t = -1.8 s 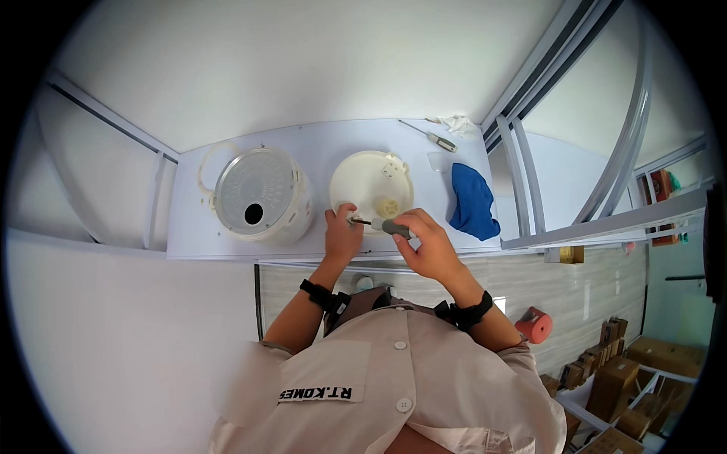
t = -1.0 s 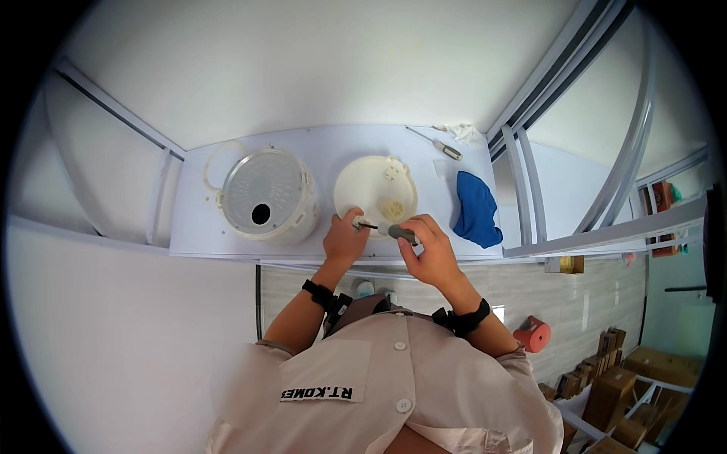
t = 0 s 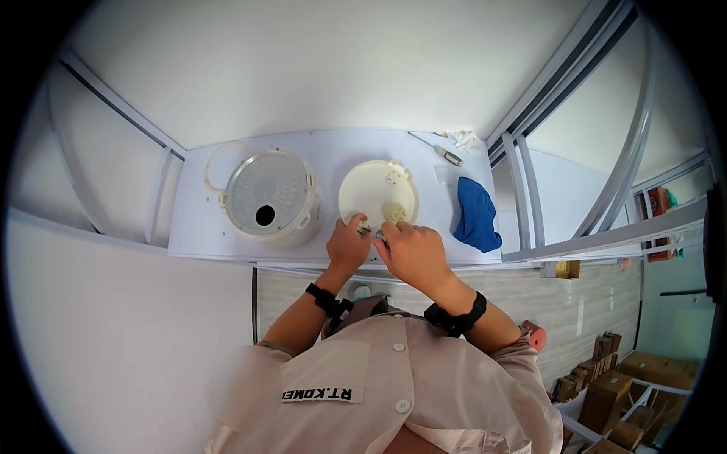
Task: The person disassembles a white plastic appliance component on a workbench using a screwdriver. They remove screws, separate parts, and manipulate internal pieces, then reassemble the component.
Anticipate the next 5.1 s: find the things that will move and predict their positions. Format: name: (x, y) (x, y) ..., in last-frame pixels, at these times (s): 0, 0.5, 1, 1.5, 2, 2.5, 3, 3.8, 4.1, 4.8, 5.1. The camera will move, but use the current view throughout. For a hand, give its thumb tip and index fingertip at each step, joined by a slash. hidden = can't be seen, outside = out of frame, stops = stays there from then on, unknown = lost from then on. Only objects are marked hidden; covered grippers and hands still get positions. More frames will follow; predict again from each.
grey-handled screwdriver: (381, 235) (376, 232) (381, 228) (388, 227) (384, 230) (383, 225) (378, 226) (386, 223) (401, 221) (421, 224) (434, 221)
left hand: (367, 235)/(364, 219) (368, 234)/(361, 217) (371, 232)/(363, 219) (368, 232)/(364, 218) (361, 231)/(364, 217) (358, 230)/(359, 215) (357, 227)/(353, 221) (354, 226)/(348, 222) (355, 221)/(346, 223) (352, 218)/(344, 223) (352, 224)/(346, 225)
right hand: (377, 242)/(391, 237) (389, 243)/(372, 225) (385, 237)/(384, 222) (391, 234)/(391, 215) (388, 238)/(388, 216) (388, 239)/(384, 214) (378, 238)/(378, 209) (388, 231)/(392, 214) (404, 228)/(410, 211) (425, 231)/(431, 217) (439, 229)/(447, 215)

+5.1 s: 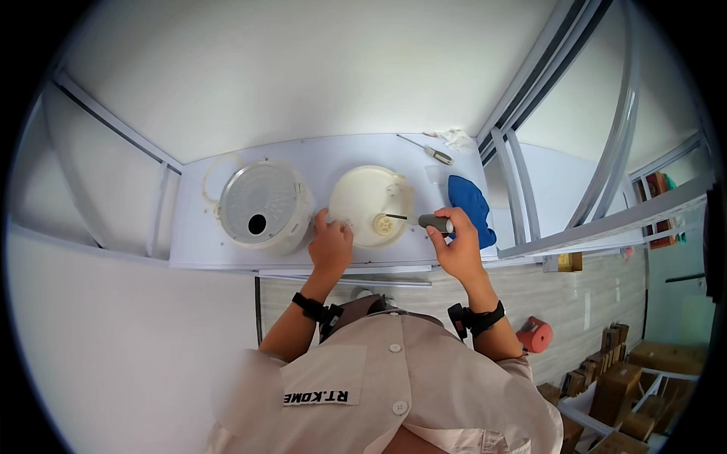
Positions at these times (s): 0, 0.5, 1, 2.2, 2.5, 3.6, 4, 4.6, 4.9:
grey-handled screwdriver: (424, 220) (447, 229) (478, 249) (448, 225) (446, 229) (422, 237) (419, 239) (418, 240) (411, 243)
left hand: (346, 228)/(340, 230) (396, 249)/(394, 246) (412, 236)/(411, 238) (375, 239)/(367, 225) (368, 231)/(362, 218) (383, 244)/(380, 237) stops
right hand: (430, 228)/(437, 214) (453, 237)/(463, 226) (481, 259)/(493, 250) (455, 234)/(464, 222) (454, 237)/(463, 224) (430, 246)/(436, 232) (427, 248)/(433, 235) (424, 249)/(430, 234) (414, 254)/(420, 240)

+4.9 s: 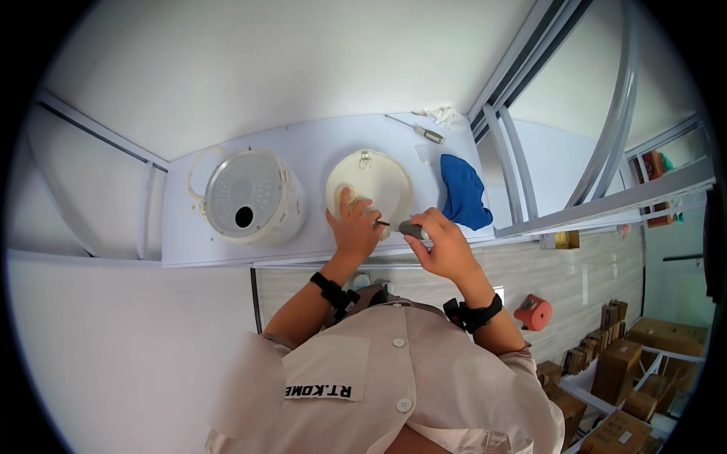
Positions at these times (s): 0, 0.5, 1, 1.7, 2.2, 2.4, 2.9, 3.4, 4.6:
grey-handled screwdriver: (404, 227) (403, 223) (402, 229) (403, 226) (402, 226) (402, 226) (391, 224) (386, 224) (398, 219)
right hand: (408, 238)/(413, 223) (405, 233)/(413, 218) (407, 244)/(406, 232) (408, 241)/(408, 229) (408, 239)/(408, 226) (408, 238)/(409, 225) (392, 234)/(392, 218) (391, 236)/(396, 224) (402, 227)/(396, 208)

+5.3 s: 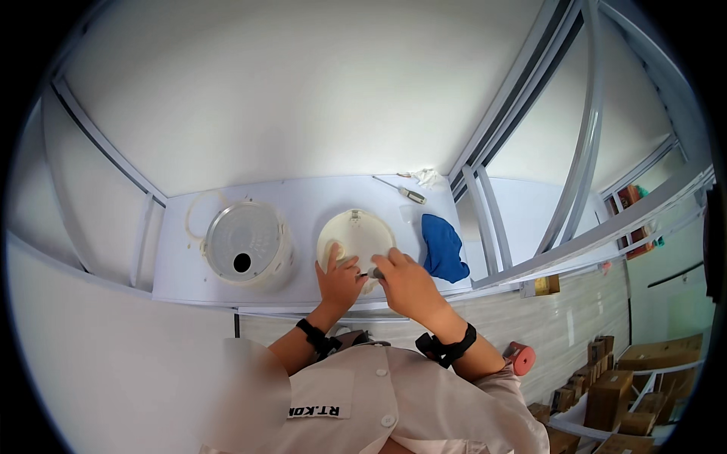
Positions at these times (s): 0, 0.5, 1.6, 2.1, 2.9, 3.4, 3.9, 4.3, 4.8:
grey-handled screwdriver: (376, 274) (373, 275) (378, 268) (379, 268) (400, 249) (431, 255) (447, 264) (459, 272) (414, 262)
round cream plastic lid: (356, 247) (356, 247) (356, 248) (354, 247) (343, 242) stops
left hand: (363, 279)/(356, 277) (362, 278)/(357, 276) (363, 279)/(358, 275) (364, 276)/(361, 274) (353, 268)/(349, 270) (385, 276)/(386, 273) (393, 273)/(398, 273) (395, 272)/(402, 268) (338, 271)/(331, 261)
right hand: (382, 281)/(378, 264) (372, 281)/(377, 268) (383, 277)/(381, 256) (385, 276)/(380, 256) (407, 260)/(418, 241) (437, 267)/(452, 255) unknown

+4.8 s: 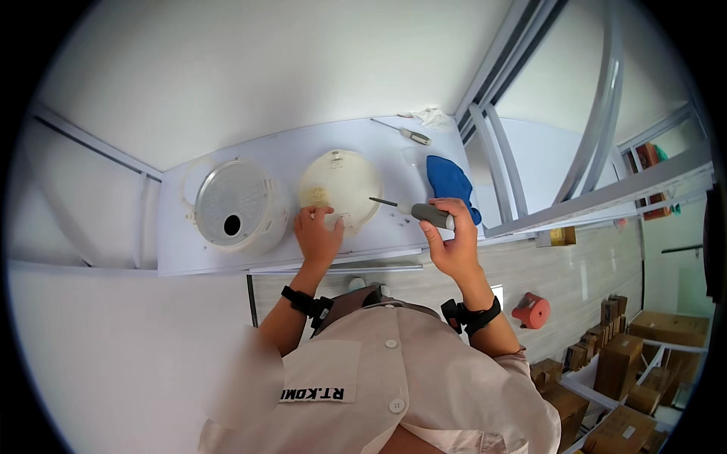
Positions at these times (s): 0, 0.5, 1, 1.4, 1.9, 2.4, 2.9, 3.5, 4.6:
grey-handled screwdriver: (416, 210) (370, 219) (364, 215) stops
left hand: (339, 223)/(331, 213) (342, 227)/(336, 215) (343, 225)/(340, 215) (344, 226)/(343, 217) stops
right hand: (422, 222)/(436, 204) (375, 229)/(377, 210) (368, 225)/(368, 205) (369, 224)/(368, 203) (370, 223)/(369, 202) (369, 223)/(369, 202) (367, 222)/(369, 201) (357, 220)/(367, 207) (369, 228)/(365, 207)

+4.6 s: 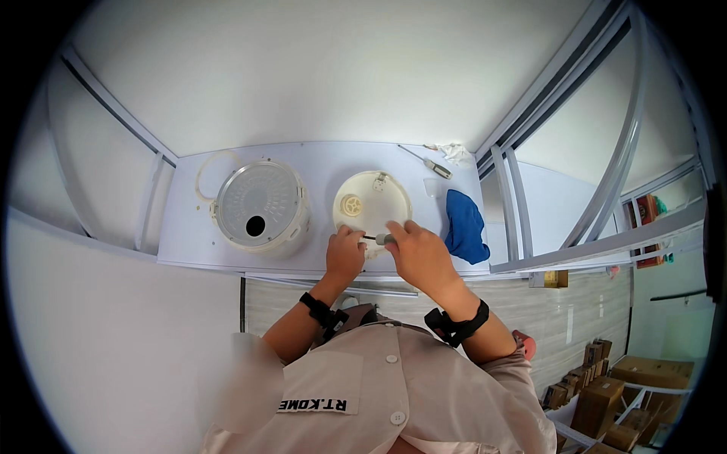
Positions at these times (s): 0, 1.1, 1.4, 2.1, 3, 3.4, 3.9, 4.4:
grey-handled screwdriver: (385, 239) (379, 238) (381, 237) (382, 231) (370, 236) (379, 230) (414, 226) (472, 250)
left hand: (363, 247)/(363, 235) (364, 244)/(362, 235) (363, 241)/(362, 235) (359, 238)/(358, 234) (355, 238)/(352, 233) (354, 234)/(349, 231) (357, 235)/(352, 232) (410, 254)/(412, 253)
right hand: (390, 250)/(390, 230) (380, 245)/(383, 228) (384, 246)/(385, 230) (392, 242)/(389, 223) (378, 249)/(370, 227) (387, 242)/(385, 215) (422, 236)/(432, 212) (477, 261)/(497, 251)

